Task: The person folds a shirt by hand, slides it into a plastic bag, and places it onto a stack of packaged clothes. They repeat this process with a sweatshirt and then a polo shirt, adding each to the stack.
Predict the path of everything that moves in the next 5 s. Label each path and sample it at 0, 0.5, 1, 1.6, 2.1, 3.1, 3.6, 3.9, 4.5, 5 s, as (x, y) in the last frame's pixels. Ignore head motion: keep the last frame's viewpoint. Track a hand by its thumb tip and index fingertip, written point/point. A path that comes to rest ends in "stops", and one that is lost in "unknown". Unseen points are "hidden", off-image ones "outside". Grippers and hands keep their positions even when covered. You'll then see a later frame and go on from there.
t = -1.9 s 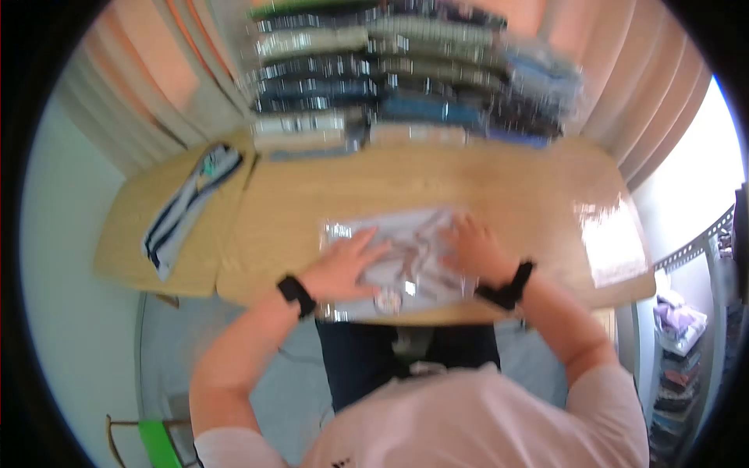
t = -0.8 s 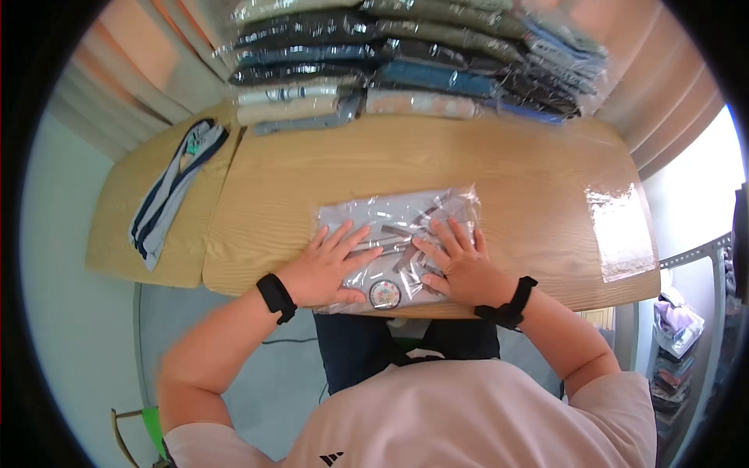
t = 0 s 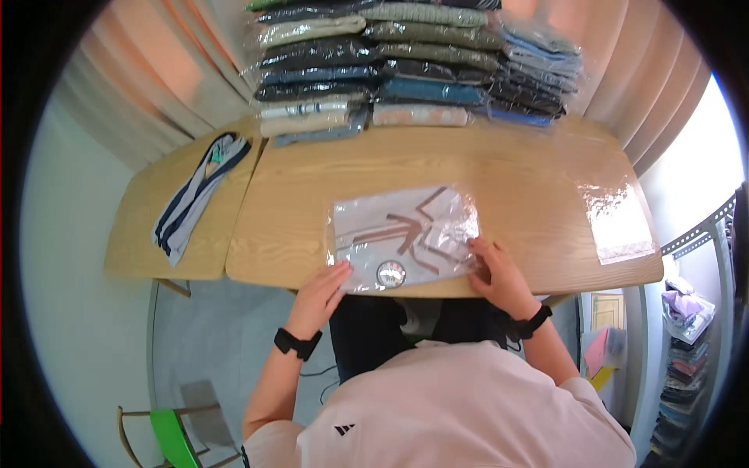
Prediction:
pale gray shirt in clear plastic bag: (403, 239) (412, 237) (415, 252) (416, 248) (429, 236) (559, 23) (540, 20) (548, 29) stops
left hand: (342, 292)/(348, 273) (318, 233)/(319, 232) (333, 238)/(335, 246) (342, 244)/(343, 255) (355, 240)/(366, 248) (340, 254)/(348, 265) (337, 259)/(345, 269) (340, 255)/(350, 266) (221, 223)/(220, 218) (208, 201)/(205, 193)
right hand: (474, 279)/(471, 248) (508, 224)/(500, 228) (492, 231)/(486, 228) (495, 236)/(493, 238) (463, 244)/(446, 240) (572, 25)/(564, 20) (567, 25)/(565, 35) (554, 56)/(548, 61) (379, 213)/(373, 215) (382, 195)/(370, 202)

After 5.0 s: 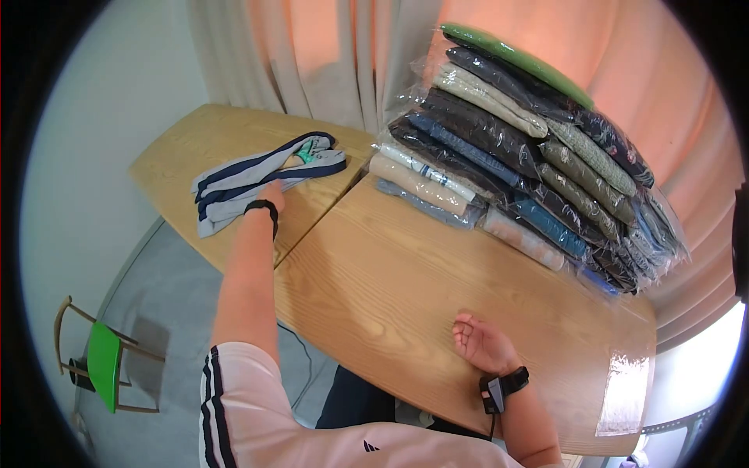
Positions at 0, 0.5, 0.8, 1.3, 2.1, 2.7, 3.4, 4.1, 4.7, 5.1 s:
gray and navy bear-print sweatshirt: (263, 177) (275, 194) (305, 253) (408, 349) (480, 368) (532, 366) (507, 373) (508, 366) (501, 362) (512, 370)
left hand: (276, 194)/(276, 183) (279, 209)/(279, 203) (333, 306)/(335, 298) (351, 377)/(355, 345) (450, 303)/(451, 292) (444, 327)/(462, 303) (420, 356)/(427, 340) (422, 303)/(439, 285) (413, 233)/(412, 216) (393, 372)/(410, 351)
right hand: (474, 318)/(461, 318) (471, 322)/(461, 323) (472, 325)/(455, 329) (474, 360)/(463, 347) (564, 395)/(564, 374) (566, 420)/(571, 407) (566, 418)/(581, 399) (565, 417)/(583, 399) (569, 416)/(582, 403) (581, 418)/(592, 403)

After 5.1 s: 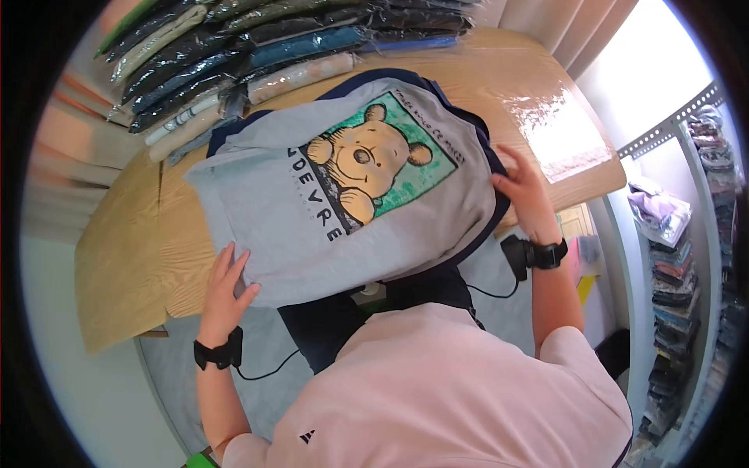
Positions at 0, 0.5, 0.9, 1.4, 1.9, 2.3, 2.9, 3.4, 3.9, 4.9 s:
gray and navy bear-print sweatshirt: (346, 187) (343, 194) (329, 216) (339, 210) (343, 202) (344, 204) (344, 214) (336, 201) (334, 210) (314, 184)
left hand: (248, 281)/(243, 253) (223, 314)/(233, 317) (252, 311)/(259, 301) (275, 322)/(280, 317) (259, 321)/(267, 314) (251, 324)/(258, 315) (230, 330)/(244, 320) (267, 325)/(254, 311) (284, 315)/(289, 310) (211, 260)/(215, 245)
right hand: (498, 176)/(501, 152) (473, 260)/(472, 243) (494, 244)/(491, 221) (493, 250)/(487, 245) (514, 203)/(513, 204) (487, 143)/(495, 139) (491, 252)/(487, 241) (501, 214)/(487, 205) (508, 228)/(496, 217) (458, 148)/(452, 148)

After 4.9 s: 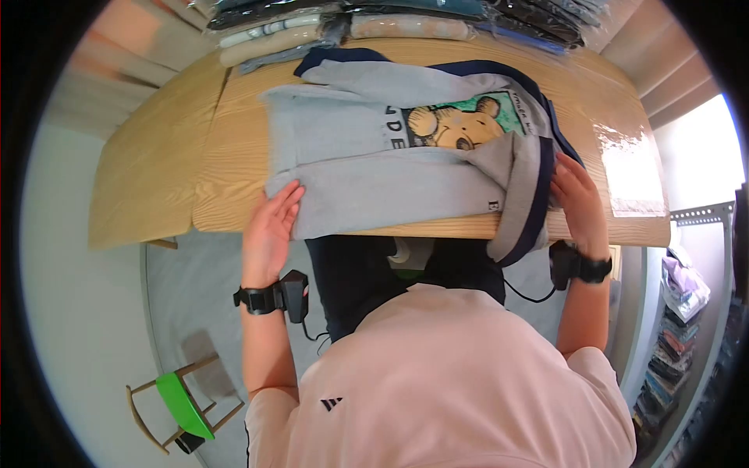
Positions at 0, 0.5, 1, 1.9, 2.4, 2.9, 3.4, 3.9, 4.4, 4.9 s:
gray and navy bear-print sweatshirt: (421, 150) (432, 152) (425, 147) (468, 146) (458, 139) (440, 145) (424, 144) (422, 143) (444, 144) (439, 146)
left hand: (275, 196)/(280, 180) (281, 199)/(270, 180) (281, 200)/(266, 183) (480, 82)/(473, 58) (438, 29)/(426, 22) (333, 95)/(333, 76) (282, 178)/(273, 177) (276, 146)/(268, 133) (404, 71)/(396, 55) (287, 138)/(295, 117)
right hand: (562, 166)/(554, 163) (526, 239)/(528, 253) (559, 152)/(551, 166) (585, 193)/(577, 185) (583, 195)/(575, 190) (566, 190)/(569, 179) (562, 186)/(567, 185) (562, 191)/(567, 193) (568, 197)/(575, 196) (567, 198)/(574, 198)

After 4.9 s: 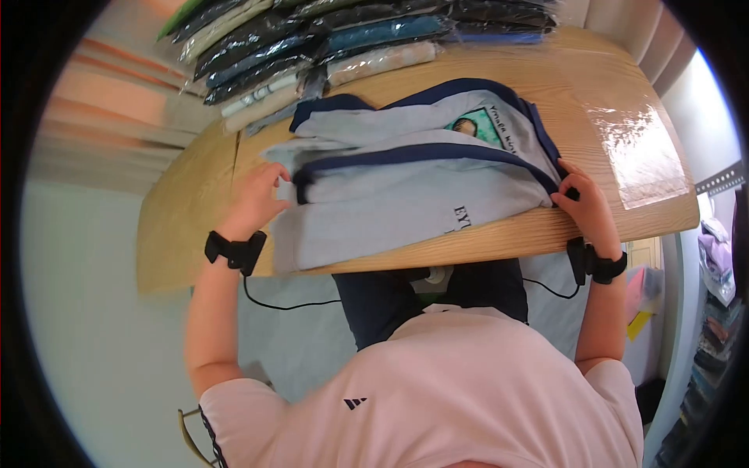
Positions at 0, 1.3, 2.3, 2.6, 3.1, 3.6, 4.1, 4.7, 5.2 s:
gray and navy bear-print sweatshirt: (412, 173) (408, 179) (397, 181) (400, 182) (405, 186) (394, 182) (380, 185) (391, 201) (409, 195)
left hand: (279, 191)/(281, 173) (241, 189)/(244, 182) (281, 262)/(287, 250) (319, 254)/(316, 215) (328, 270)/(324, 230) (254, 176)/(254, 159) (269, 170)/(270, 163) (279, 221)/(283, 216) (358, 188)/(381, 146)
right hand: (557, 197)/(566, 195) (555, 199)/(558, 189) (559, 203)/(560, 191) (462, 217)/(445, 179) (469, 230)/(465, 185) (358, 106)/(382, 103) (383, 23)/(386, 18) (522, 57)/(506, 52) (460, 222)/(414, 201)

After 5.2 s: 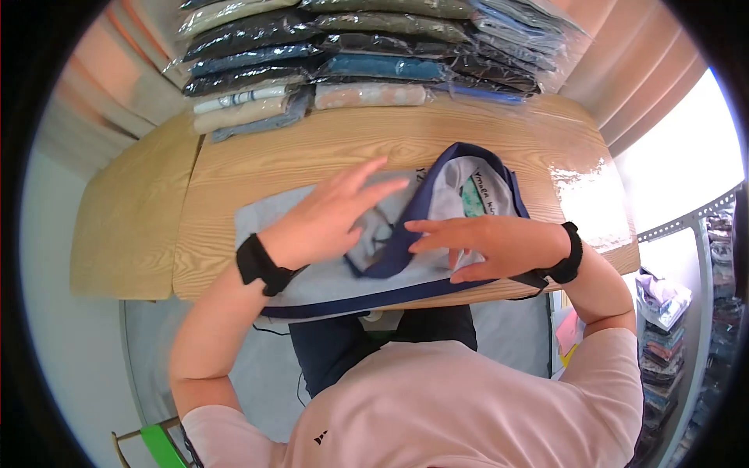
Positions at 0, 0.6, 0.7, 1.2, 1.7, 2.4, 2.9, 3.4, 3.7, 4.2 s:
gray and navy bear-print sweatshirt: (392, 236) (406, 231) (410, 231) (425, 236) (429, 239) (422, 243) (404, 232) (392, 231) (393, 235) (381, 241)
left hand: (355, 225)/(389, 188) (329, 245)/(358, 226) (329, 244)/(354, 220) (445, 386)/(490, 358) (490, 394)/(508, 366) (484, 421)/(492, 387) (255, 208)/(263, 219) (258, 193)/(255, 194) (245, 203)/(237, 205) (272, 236)/(264, 238)
right hand: (463, 271)/(425, 249) (498, 162)/(495, 154) (503, 162)/(500, 158) (510, 180)/(495, 166) (506, 177)/(494, 160) (511, 171)/(501, 171) (509, 169)/(502, 164) (508, 168)/(501, 160) (512, 169)/(503, 160) (334, 273)/(329, 233)

